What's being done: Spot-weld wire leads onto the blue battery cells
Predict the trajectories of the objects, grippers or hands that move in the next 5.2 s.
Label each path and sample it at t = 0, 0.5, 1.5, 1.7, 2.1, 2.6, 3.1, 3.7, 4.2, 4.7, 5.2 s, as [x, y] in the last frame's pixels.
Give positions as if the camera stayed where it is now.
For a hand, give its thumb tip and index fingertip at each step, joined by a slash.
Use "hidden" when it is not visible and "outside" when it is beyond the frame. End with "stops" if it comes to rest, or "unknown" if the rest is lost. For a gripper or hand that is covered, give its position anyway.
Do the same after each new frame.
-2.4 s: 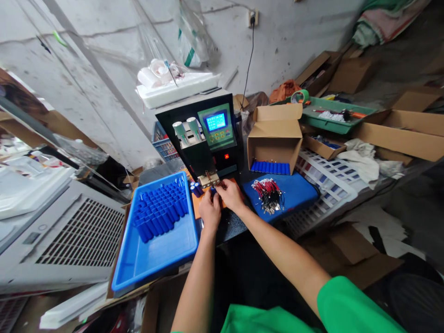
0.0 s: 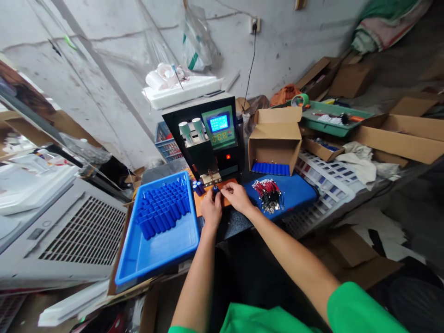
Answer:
blue battery cell: [215, 191] [220, 191] [252, 163] stops
thin wire lead: hidden hidden hidden hidden hidden hidden [264, 176] [271, 163] [231, 191] [221, 204] [230, 206]
left hand: [218, 192]/[218, 190] [220, 195]/[220, 188] [223, 193]/[221, 188] [223, 193]/[221, 188] [224, 193]/[222, 187] [225, 193]/[223, 187] [224, 194]/[223, 188] [224, 193]/[222, 186] [228, 204]/[230, 200] [220, 206]/[222, 207] [204, 195]/[198, 193]
right hand: [222, 189]/[222, 190] [220, 193]/[219, 191] [249, 165]/[251, 161] [250, 165]/[250, 161] [258, 159]/[255, 154] [270, 174]/[269, 176] [269, 174]/[266, 175] [276, 156]/[278, 158] [232, 185]/[235, 186] [222, 202]/[224, 201] [229, 204]/[232, 206]

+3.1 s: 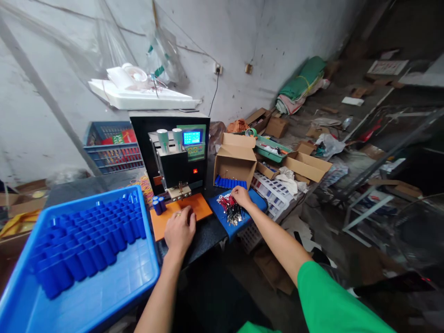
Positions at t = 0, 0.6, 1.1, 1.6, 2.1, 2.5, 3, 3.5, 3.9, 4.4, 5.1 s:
blue battery cell: [157, 207] [157, 207] [157, 207] [157, 207] [154, 218] [155, 214] [180, 210] stops
thin wire lead: [230, 194] [239, 181] [206, 207] [193, 223] [203, 224] [206, 224] [194, 204] [186, 203] [186, 204] [185, 204] [189, 205]
left hand: [193, 213]/[191, 207] [193, 212]/[190, 205] [202, 221]/[202, 219] [192, 225]/[193, 227] [169, 215]/[162, 214] [164, 214]/[160, 213] [189, 209]/[187, 207] stops
right hand: [234, 192]/[231, 193] [243, 175]/[244, 177] [208, 201]/[209, 202] [196, 220]/[196, 219] [202, 221]/[204, 225] [206, 221]/[207, 226] [195, 200]/[196, 204] [186, 201]/[186, 205] [186, 202]/[186, 205] [185, 202]/[185, 204] [189, 205]/[191, 208]

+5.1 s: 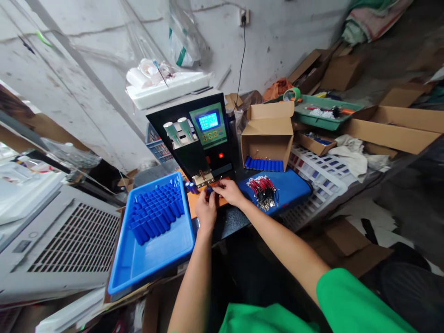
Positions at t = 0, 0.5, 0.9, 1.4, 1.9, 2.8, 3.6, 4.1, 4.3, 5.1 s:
left hand: [213, 192]/[212, 189] [215, 207]/[214, 206] [218, 207]/[218, 206] [211, 200]/[213, 201] [215, 200]/[216, 194] [212, 192]/[212, 192] stops
right hand: [213, 188]/[215, 190] [215, 186]/[219, 190] [215, 185]/[218, 189] [214, 195]/[216, 196] [219, 186]/[221, 189] [219, 180]/[222, 185] [206, 184]/[213, 188] [209, 185]/[212, 187] stops

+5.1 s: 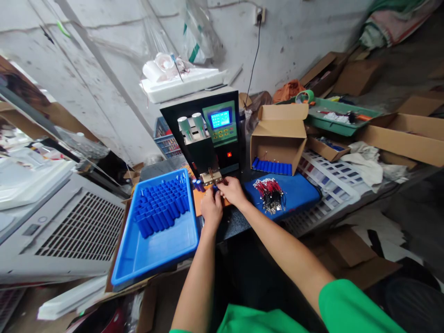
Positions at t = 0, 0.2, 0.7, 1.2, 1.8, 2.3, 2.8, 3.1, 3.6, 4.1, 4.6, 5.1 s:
blue battery cell: [215, 190] [215, 190] [216, 192] [223, 191] [256, 153] [258, 154] [263, 162] stops
thin wire lead: hidden hidden hidden hidden hidden hidden hidden [266, 176] [274, 159] [260, 169] [236, 182] [222, 194]
left hand: [217, 191]/[217, 188] [216, 191]/[217, 188] [219, 191]/[218, 190] [220, 194]/[221, 187] [224, 192]/[221, 185] [225, 192]/[222, 185] [225, 191]/[222, 185] [225, 191]/[222, 185] [225, 191]/[222, 185] [223, 192]/[221, 187] [232, 193]/[231, 193] [216, 194]/[214, 196]
right hand: [217, 183]/[220, 186] [217, 183]/[220, 186] [219, 183]/[222, 190] [221, 192]/[218, 187] [255, 158]/[253, 155] [258, 159]/[257, 156] [271, 172]/[269, 175] [268, 175]/[266, 178] [274, 157]/[275, 160] [260, 164]/[261, 168] [238, 181]/[240, 183] [225, 193]/[226, 196]

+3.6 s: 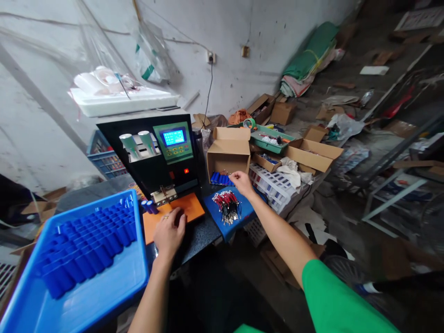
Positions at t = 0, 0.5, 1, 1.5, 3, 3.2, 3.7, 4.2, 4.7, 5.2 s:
blue battery cell: [153, 207] [153, 207] [153, 207] [153, 207] [161, 212] [164, 211] [171, 214] stops
thin wire lead: [230, 178] [218, 187] [194, 203] [180, 218] [183, 215] [183, 214] [188, 210] [176, 207] stops
left hand: [184, 214]/[181, 209] [181, 215]/[179, 211] [189, 215]/[189, 215] [172, 219]/[170, 222] [162, 215]/[162, 202] [163, 216]/[163, 204] [180, 215]/[178, 213] [180, 213]/[177, 210] stops
right hand: [229, 176]/[230, 178] [217, 183]/[218, 187] [195, 202]/[198, 204] [182, 216]/[184, 219] [184, 212]/[186, 215] [185, 212]/[187, 215] [188, 207]/[190, 211] [177, 204]/[178, 208] [173, 206]/[176, 210] [174, 206]/[176, 209]

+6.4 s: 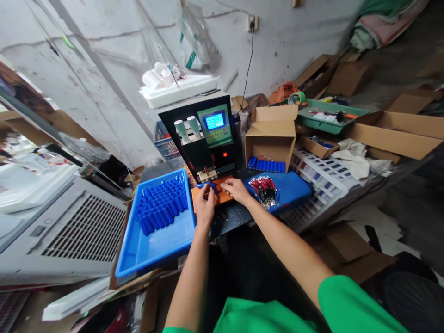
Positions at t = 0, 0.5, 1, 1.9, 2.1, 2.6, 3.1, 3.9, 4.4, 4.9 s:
left hand: [212, 190]/[211, 185] [215, 197]/[217, 200] [213, 197]/[215, 195] [216, 188]/[216, 188] [216, 188]/[216, 187] [215, 189]/[214, 184] [214, 189]/[213, 185] [215, 189]/[213, 184] [215, 189]/[214, 184] [217, 191]/[217, 186]
right hand: [219, 184]/[224, 189] [220, 185]/[223, 189] [219, 190]/[220, 192] [223, 181]/[226, 186] [223, 181]/[225, 185] [216, 179]/[218, 183] [214, 181]/[216, 185] [213, 181]/[215, 184] [213, 181]/[215, 184] [221, 187]/[221, 189]

